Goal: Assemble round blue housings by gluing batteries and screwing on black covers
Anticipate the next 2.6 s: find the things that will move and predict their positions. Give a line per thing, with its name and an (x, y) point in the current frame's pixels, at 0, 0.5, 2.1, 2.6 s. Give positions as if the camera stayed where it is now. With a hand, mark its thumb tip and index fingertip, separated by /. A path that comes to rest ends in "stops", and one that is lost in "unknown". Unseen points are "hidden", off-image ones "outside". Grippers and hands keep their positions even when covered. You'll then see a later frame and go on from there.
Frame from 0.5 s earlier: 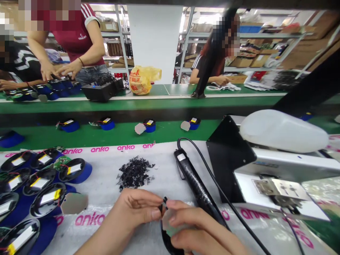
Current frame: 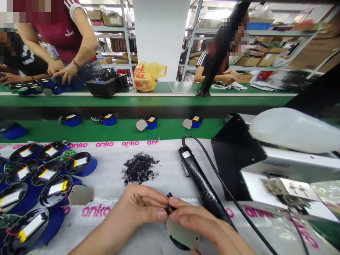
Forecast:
round blue housing with battery and wired board: (182, 231) (179, 238) (182, 225) (182, 224)
left hand: (171, 215)/(168, 202) (170, 227)/(168, 191) (185, 215)/(189, 209) (183, 217)/(190, 211)

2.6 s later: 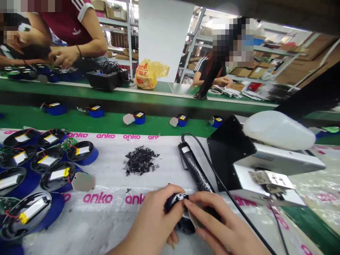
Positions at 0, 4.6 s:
left hand: (182, 204)/(188, 199) (197, 219)/(186, 205)
right hand: (200, 226)/(184, 205) (209, 236)/(199, 216)

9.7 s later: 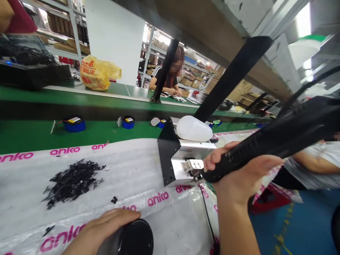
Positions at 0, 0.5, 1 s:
black electric screwdriver: (271, 142) (220, 178) (144, 232)

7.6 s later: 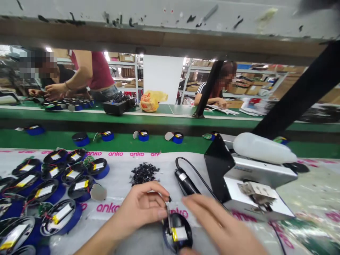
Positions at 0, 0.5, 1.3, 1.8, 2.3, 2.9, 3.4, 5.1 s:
round blue housing with battery and wired board: (177, 233) (181, 227) (181, 219) (179, 217) (179, 219) (178, 218) (176, 222) (181, 224)
left hand: (170, 214)/(169, 198) (144, 174)/(148, 173) (169, 200)/(169, 198) (164, 196)/(166, 197) (165, 201)/(164, 200) (167, 201)/(166, 202) (170, 199)/(172, 196) (188, 215)/(184, 209)

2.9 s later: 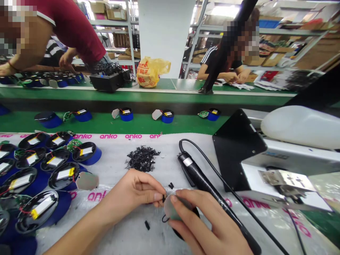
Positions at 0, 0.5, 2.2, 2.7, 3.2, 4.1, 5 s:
round blue housing with battery and wired board: (182, 216) (180, 224) (184, 217) (178, 213) (177, 215) (182, 217) (185, 220)
left hand: (168, 196)/(167, 196) (172, 196)/(175, 190) (194, 209)/(187, 199) (192, 214)/(190, 202) (186, 244)/(193, 197) (190, 220)/(188, 194) (192, 206)/(192, 200)
right hand: (180, 215)/(171, 201) (183, 211)/(168, 187) unknown

